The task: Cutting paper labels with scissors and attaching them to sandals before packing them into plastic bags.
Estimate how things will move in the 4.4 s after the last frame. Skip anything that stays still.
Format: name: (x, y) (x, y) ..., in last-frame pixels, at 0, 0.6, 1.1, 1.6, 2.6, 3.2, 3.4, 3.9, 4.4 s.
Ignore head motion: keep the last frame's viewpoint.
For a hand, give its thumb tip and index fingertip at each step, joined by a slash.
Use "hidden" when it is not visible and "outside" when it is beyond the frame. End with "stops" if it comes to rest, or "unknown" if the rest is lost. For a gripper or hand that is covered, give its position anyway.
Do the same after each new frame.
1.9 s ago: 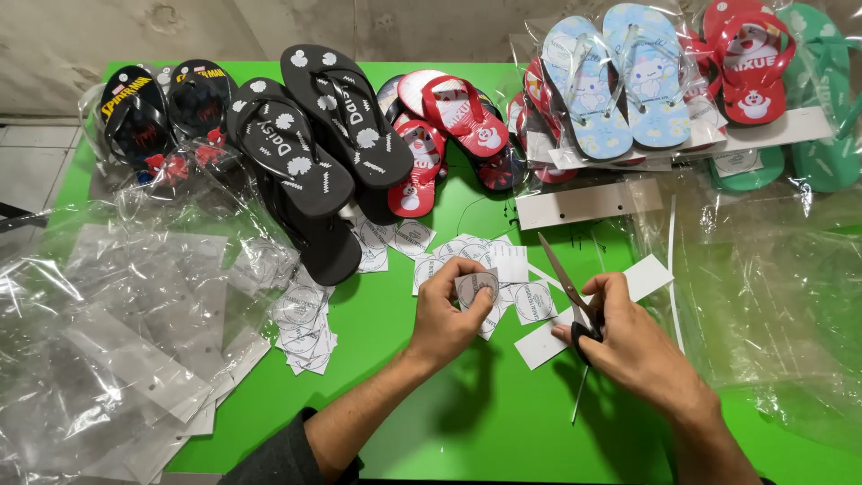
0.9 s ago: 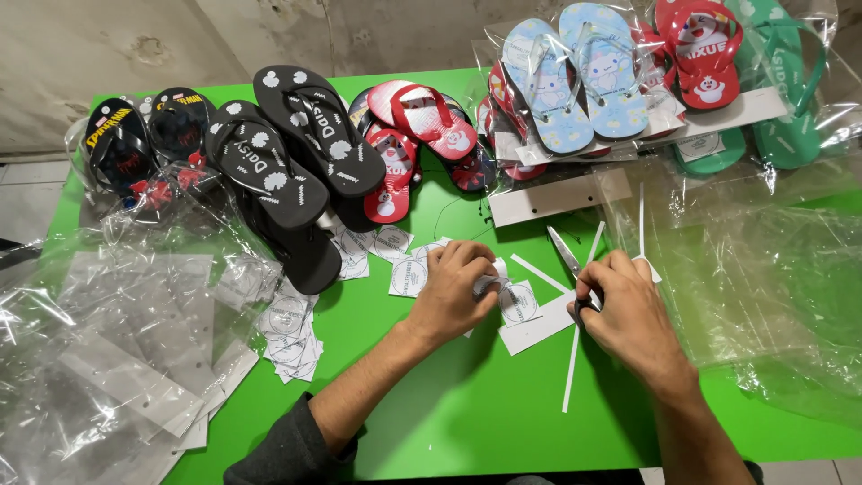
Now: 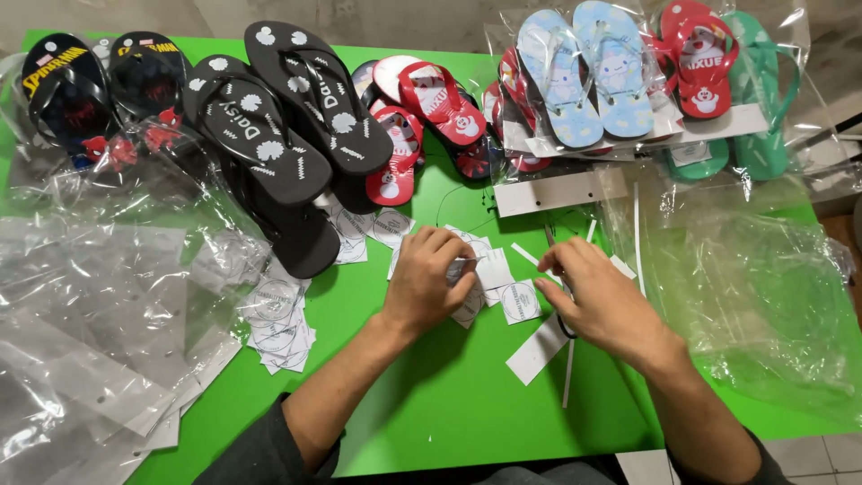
black-handled scissors: (562, 276) (603, 256) stops
stack of printed paper labels: (471, 276) (472, 274) (480, 272) (484, 273) (473, 275) (467, 278) (470, 288) (475, 294) (473, 304)
left hand: (467, 267)/(467, 263) (463, 268)/(459, 241) (474, 271)/(471, 250) (470, 275)/(474, 256) (461, 263)/(457, 234) (461, 266)/(458, 228) (453, 263)/(452, 224) (462, 279)/(462, 256) (462, 283)/(471, 259)
right hand: (541, 288)/(542, 273) (495, 272)/(491, 246) (496, 275)/(494, 252) (508, 255)/(503, 242) (506, 305)/(503, 281) (479, 310)/(470, 280) (483, 311)/(473, 272) (502, 275)/(485, 240) (490, 271)/(480, 223)

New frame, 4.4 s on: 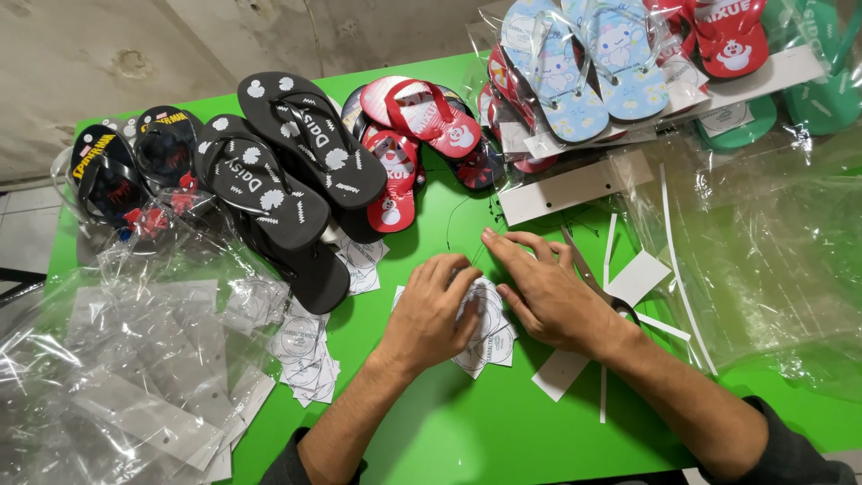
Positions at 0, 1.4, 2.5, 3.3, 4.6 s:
stack of printed paper labels: (485, 323) (474, 315) (466, 315) (471, 320) (475, 322)
left hand: (473, 301)/(478, 277) (474, 318)/(457, 253) (455, 364)/(444, 267) (472, 362)/(448, 297) (477, 358)/(459, 298)
right hand: (498, 287)/(482, 239) (487, 334)/(474, 258) (486, 351)/(464, 283) (475, 346)/(461, 283) (483, 349)/(466, 276)

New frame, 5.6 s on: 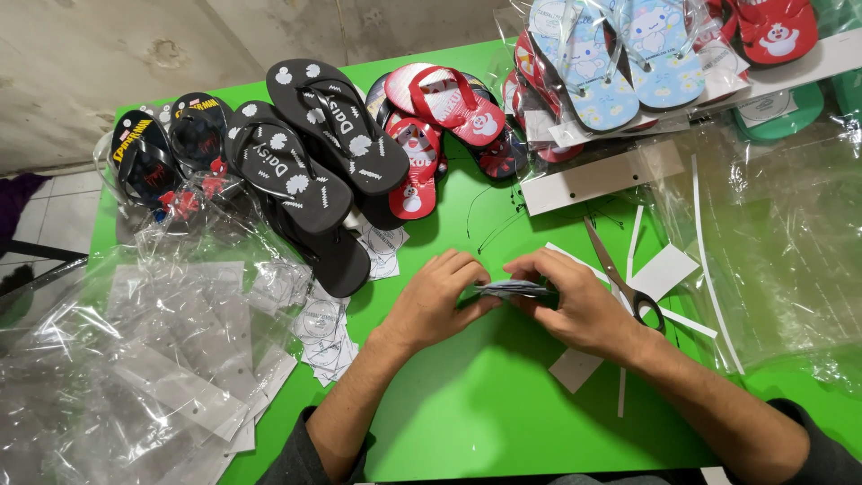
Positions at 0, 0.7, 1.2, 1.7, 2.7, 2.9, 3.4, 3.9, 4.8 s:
left hand: (495, 299)/(484, 285) (503, 298)/(515, 270) (498, 295)/(512, 263) (496, 293)/(505, 273) (502, 298)/(511, 259) (494, 289)/(503, 269) (484, 295)/(501, 273) (482, 300)/(511, 276) (501, 315)/(513, 258)

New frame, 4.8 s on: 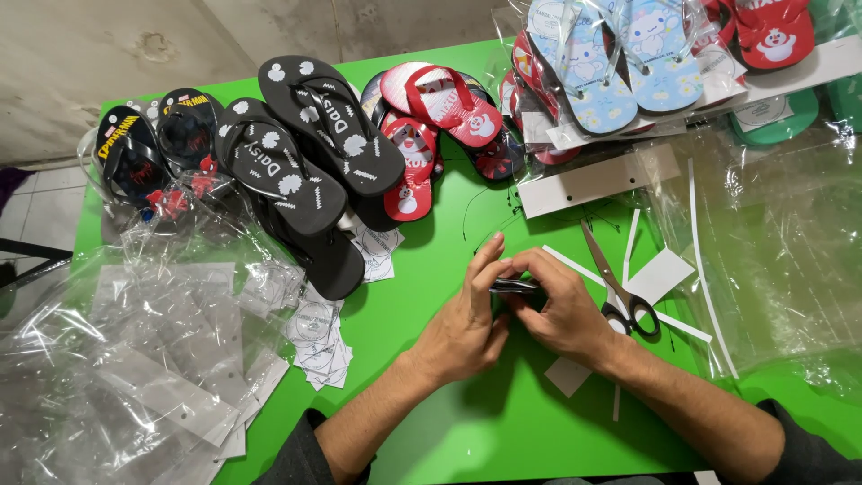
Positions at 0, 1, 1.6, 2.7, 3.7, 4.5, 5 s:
stack of printed paper labels: (515, 286) (519, 279) (522, 280) (530, 280) (514, 285) (524, 270) (517, 290)
small pile of printed paper labels: (377, 251) (377, 251) (377, 251) (377, 251) (390, 256) (495, 291) hidden
left hand: (497, 319)/(511, 261) (495, 299)/(497, 245) (492, 301)/(513, 252) (497, 308)/(517, 254) (486, 287)/(441, 253) (487, 318)/(490, 258) (479, 320)/(486, 253)
right hand: (507, 296)/(502, 275) (512, 279)/(516, 273) (516, 289)/(514, 275) (524, 286)/(515, 273) (516, 291)/(515, 283) (525, 280)/(524, 253) (525, 285)/(522, 261)

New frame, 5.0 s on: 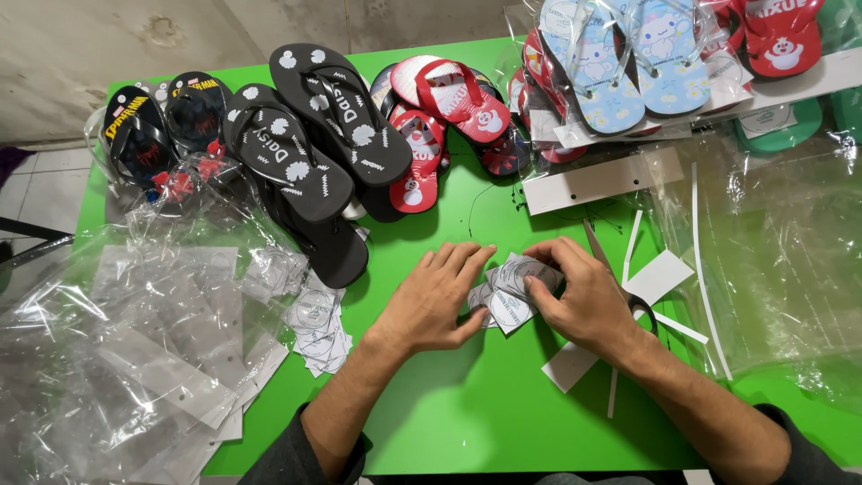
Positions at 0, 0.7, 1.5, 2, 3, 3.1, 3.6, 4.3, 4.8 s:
stack of printed paper labels: (521, 284) (520, 284) (513, 291) (509, 294) (508, 299) (508, 300) (505, 301) (505, 309) (521, 305)
left hand: (482, 313)/(492, 247) (508, 320)/(499, 251) (504, 319)/(503, 254) (507, 322)/(495, 249) (489, 329)/(465, 279) (488, 331)/(467, 275) (484, 331)/(473, 275) (488, 322)/(476, 280) (502, 313)/(495, 288)
right hand: (529, 280)/(527, 257) (535, 280)/(534, 251) (517, 308)/(501, 261) (513, 311)/(498, 261) (515, 317)/(501, 264) (515, 316)/(502, 262) (508, 317)/(490, 265) (497, 330)/(487, 271) (520, 306)/(515, 242)

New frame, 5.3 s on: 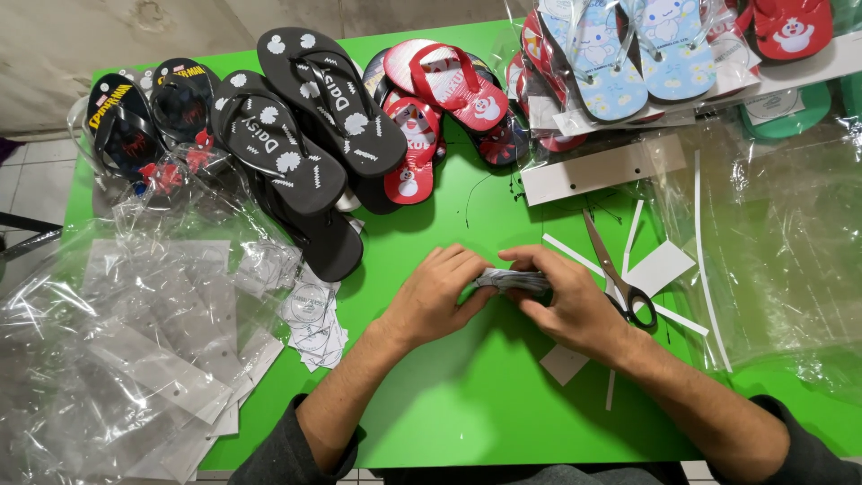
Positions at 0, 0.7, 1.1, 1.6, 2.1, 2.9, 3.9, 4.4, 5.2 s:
stack of printed paper labels: (513, 280) (516, 286) (511, 272) (511, 276) (508, 277) (518, 284) (499, 294) (494, 301) (479, 296)
left hand: (492, 288)/(488, 277) (486, 292)/(498, 271) (494, 288)/(491, 264) (497, 298)/(495, 261) (499, 302)/(476, 225) (484, 287)/(505, 262) (505, 303)/(528, 283) (508, 320)/(528, 301) (498, 309)/(514, 295)
right hand: (516, 293)/(501, 252) (521, 295)/(507, 266) (516, 285)/(507, 266) (516, 288)/(505, 271) (517, 285)/(508, 273) (513, 291)/(508, 280) (509, 309)/(495, 278) (479, 318)/(478, 278) (480, 321)/(492, 301)

